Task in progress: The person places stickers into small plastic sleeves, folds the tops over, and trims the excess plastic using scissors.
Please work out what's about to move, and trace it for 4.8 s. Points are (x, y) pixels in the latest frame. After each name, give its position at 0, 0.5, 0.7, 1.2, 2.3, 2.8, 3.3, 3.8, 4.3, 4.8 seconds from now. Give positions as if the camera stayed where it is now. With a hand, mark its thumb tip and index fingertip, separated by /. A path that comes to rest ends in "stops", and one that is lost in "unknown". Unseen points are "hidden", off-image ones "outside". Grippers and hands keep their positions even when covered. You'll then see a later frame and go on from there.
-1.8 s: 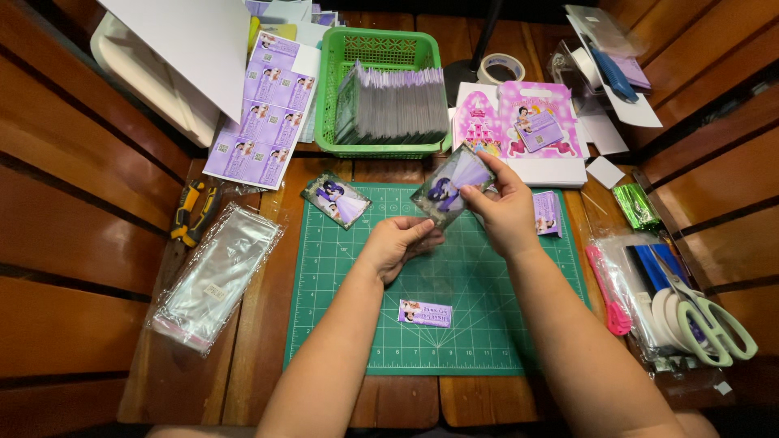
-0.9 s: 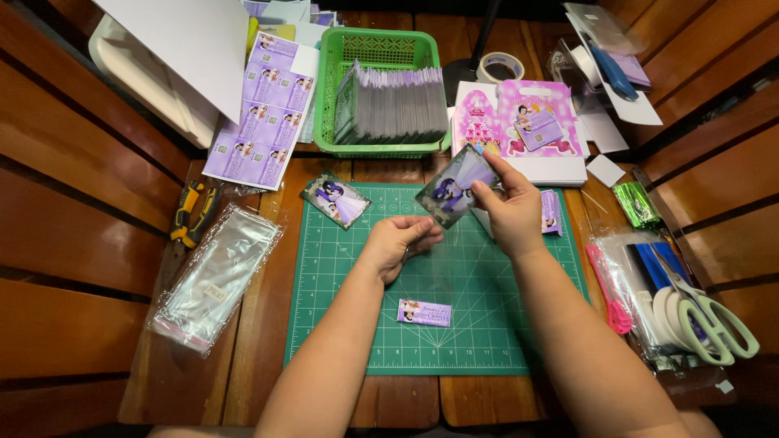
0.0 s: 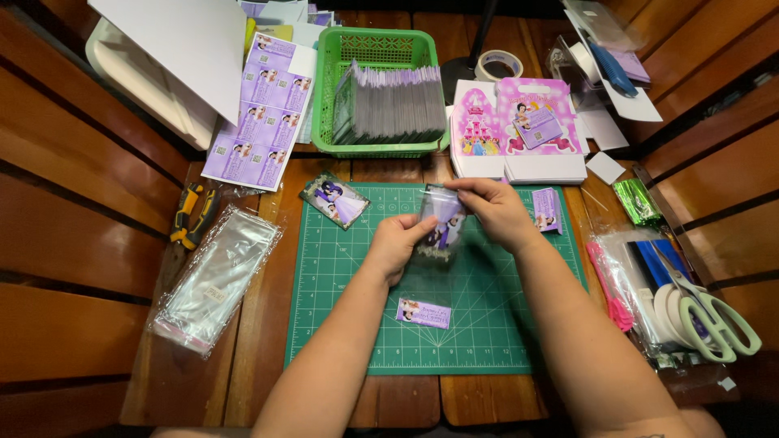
photo card with purple dress picture and black back: (441, 223) (434, 249) (434, 249) (436, 246) (436, 256) stops
left hand: (441, 219)/(439, 223) (438, 213)/(437, 216) (436, 213)/(435, 216) (442, 241)/(437, 239) (441, 236)/(438, 234) stops
right hand: (460, 193)/(447, 182) (445, 220)/(439, 205) (441, 224)/(436, 208) (444, 218)/(442, 207) (441, 224)/(440, 216) (438, 229)/(438, 217) stops

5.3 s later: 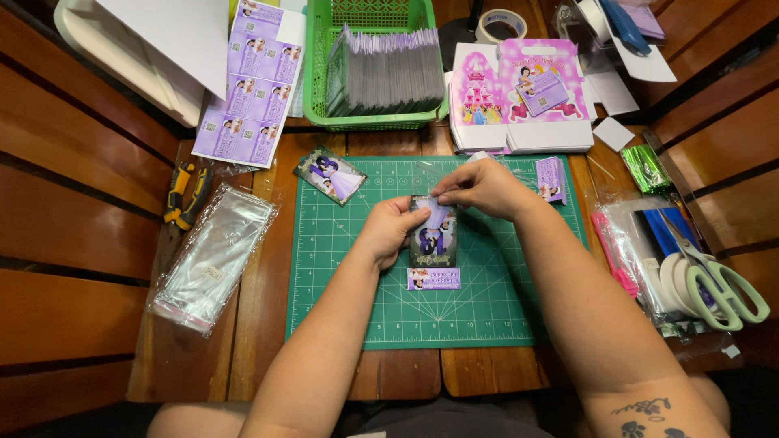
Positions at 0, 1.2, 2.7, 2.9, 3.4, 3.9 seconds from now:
clear plastic sleeve with purple label: (433, 240) (419, 253) (428, 246) stops
left hand: (435, 210)/(434, 205) (438, 233)/(443, 225) (442, 222)/(445, 215) (442, 221)/(444, 215) (444, 222)/(446, 215) (447, 222)/(450, 213)
right hand: (437, 204)/(433, 191) (461, 214)/(457, 211) (448, 213)/(448, 206) (447, 213)/(448, 207) (447, 212)/(449, 207) (451, 208)/(452, 205)

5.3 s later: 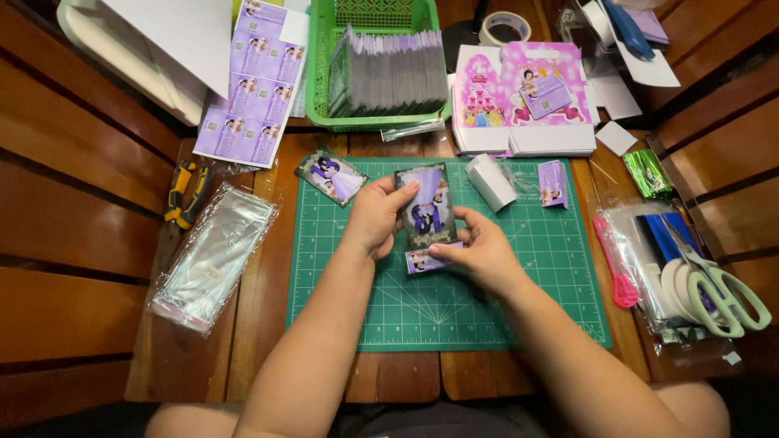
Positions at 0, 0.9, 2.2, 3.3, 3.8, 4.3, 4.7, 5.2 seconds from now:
photo card with purple dress picture and black back: (426, 208) (428, 266) (431, 260) (426, 273) (416, 264) (427, 247) stops
clear plastic sleeve with purple label: (427, 215) (426, 275) (431, 265) (424, 280) (416, 269) (427, 253) (426, 255) (431, 261)
left hand: (422, 183)/(421, 182) (438, 239)/(440, 222) (433, 226)/(434, 189) (428, 237)/(432, 201) (411, 232)/(413, 196) (422, 214)/(422, 178) (415, 211)/(421, 195) (413, 213)/(418, 202)
right hand: (430, 252)/(438, 211) (449, 252)/(436, 164) (433, 195)/(431, 188) (486, 150)/(485, 149) (501, 177)/(499, 174) (457, 191)/(451, 194) (441, 207)/(444, 203) (445, 211)/(445, 203)

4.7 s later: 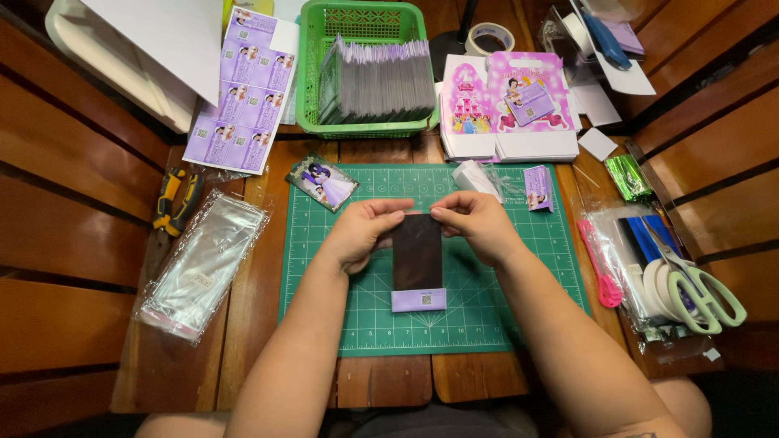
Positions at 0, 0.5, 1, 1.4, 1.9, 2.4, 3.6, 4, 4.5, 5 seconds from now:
photo card with purple dress picture and black back: (417, 252) (422, 255) (423, 264) (426, 267) (428, 266) (423, 256) (419, 235) (438, 214) (426, 215) (426, 221)
clear plastic sleeve with purple label: (417, 260) (422, 266) (423, 274) (426, 276) (428, 275) (423, 267) (417, 245) (436, 224) (425, 226) (426, 232)
left hand: (406, 216)/(412, 201) (404, 219)/(409, 208) (402, 224)/(410, 216) (395, 226)/(407, 224) (402, 234)/(409, 225) (397, 233)/(415, 220) (405, 220)/(404, 217) (402, 196)/(411, 188) (423, 205)/(425, 208) (431, 219)/(429, 209)
right hand: (432, 213)/(434, 208) (435, 216)/(436, 209) (449, 228)/(442, 217) (451, 230)/(444, 222) (458, 230)/(448, 225) (441, 236)/(442, 221) (435, 235)/(439, 190) (458, 217)/(465, 168) (719, 280)/(724, 252) (702, 314)/(707, 274)

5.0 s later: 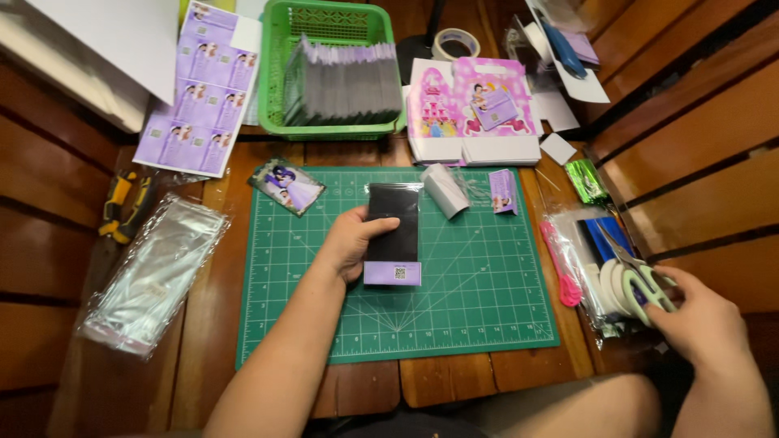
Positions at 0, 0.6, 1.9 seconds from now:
photo card with purple dress picture and black back: (393, 224) (381, 243) (395, 251)
clear plastic sleeve with purple label: (393, 235) (378, 256) (393, 263)
scissors with pale green handles: (635, 273) (505, 221) (465, 225)
left hand: (398, 222)/(396, 212) (388, 235)/(393, 231) (411, 247)/(408, 238)
right hand: (653, 310)/(657, 272) (511, 260)/(501, 214) (490, 246)/(476, 216)

